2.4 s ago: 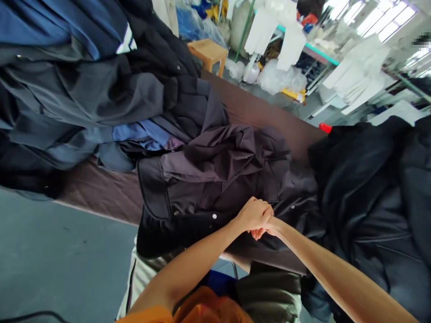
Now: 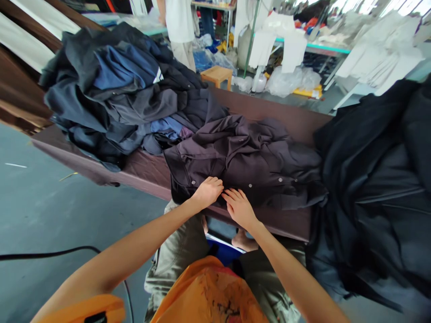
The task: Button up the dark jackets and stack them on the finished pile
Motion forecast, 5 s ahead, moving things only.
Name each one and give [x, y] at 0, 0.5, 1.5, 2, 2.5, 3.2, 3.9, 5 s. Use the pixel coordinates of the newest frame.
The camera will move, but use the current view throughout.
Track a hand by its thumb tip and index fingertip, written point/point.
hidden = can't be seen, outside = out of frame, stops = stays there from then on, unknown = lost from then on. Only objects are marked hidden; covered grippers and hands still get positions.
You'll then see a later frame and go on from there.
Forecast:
dark snap-button jacket: [242, 163] [239, 164] [229, 157] [228, 153] [223, 154] [236, 156] [241, 158] [250, 162]
left hand: [222, 190]/[223, 192] [214, 201]/[225, 192] [233, 177]/[241, 177] [238, 176]/[243, 180] [218, 179]/[223, 182] [194, 179]/[192, 170] [208, 169]/[204, 181] [206, 187]/[204, 193]
right hand: [229, 203]/[220, 196] [219, 185]/[228, 201] unknown

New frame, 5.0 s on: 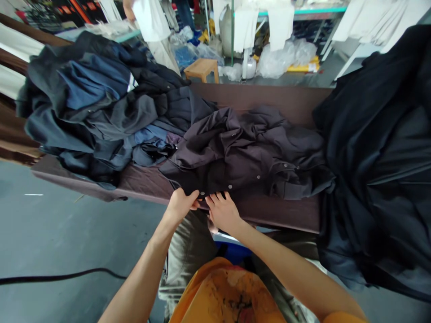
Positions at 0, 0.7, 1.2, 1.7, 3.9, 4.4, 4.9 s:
dark snap-button jacket: [244, 157] [246, 156] [243, 156] [238, 154] [222, 151] [223, 150] hidden
right hand: [209, 210]/[206, 198] [211, 211]/[207, 199] [205, 196]/[207, 200] [191, 196]/[209, 202] unknown

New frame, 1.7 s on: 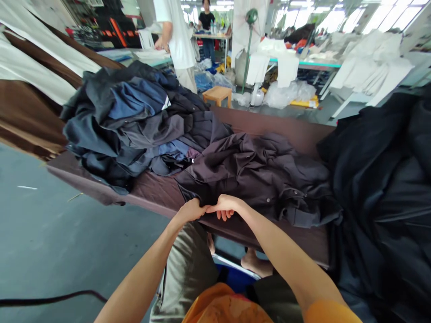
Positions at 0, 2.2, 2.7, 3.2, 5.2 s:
dark snap-button jacket: [253, 175] [240, 170] [241, 169] hidden hidden

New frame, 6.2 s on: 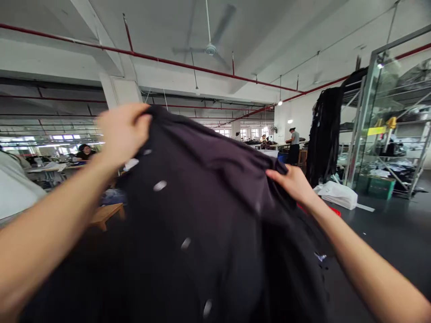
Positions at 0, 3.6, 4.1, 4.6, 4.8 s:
dark snap-button jacket: [209, 220] [249, 225] stops
left hand: [149, 119]/[145, 110] outside outside outside outside

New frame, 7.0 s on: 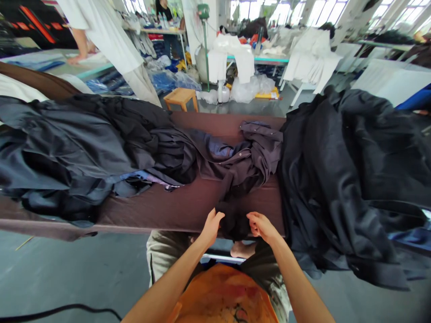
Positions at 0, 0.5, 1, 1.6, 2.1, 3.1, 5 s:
dark jacket with blue lining: [237, 163] [241, 161] [250, 164] [262, 164] [262, 165] [263, 169] [189, 176]
left hand: [225, 214]/[228, 210] [235, 221]/[237, 210] [260, 238]/[272, 234] [270, 241]/[270, 242] [259, 239]/[256, 234] [240, 240]/[245, 242] unknown
right hand: [247, 215]/[249, 217] [261, 203]/[259, 199] [278, 236]/[278, 228] [279, 226]/[283, 239] [268, 219]/[265, 228] [287, 216]/[275, 222] [319, 176]/[321, 178]

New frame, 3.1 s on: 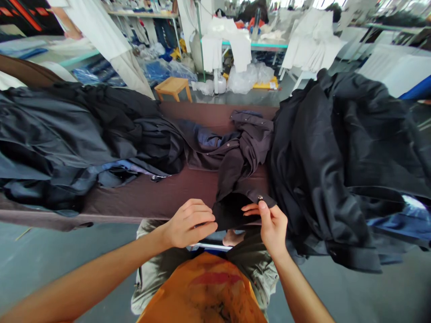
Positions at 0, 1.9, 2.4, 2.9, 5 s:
dark jacket with blue lining: [237, 154] [170, 165] [125, 40] [176, 145] hidden
right hand: [260, 202]/[249, 209] [300, 163]/[302, 166] outside unknown

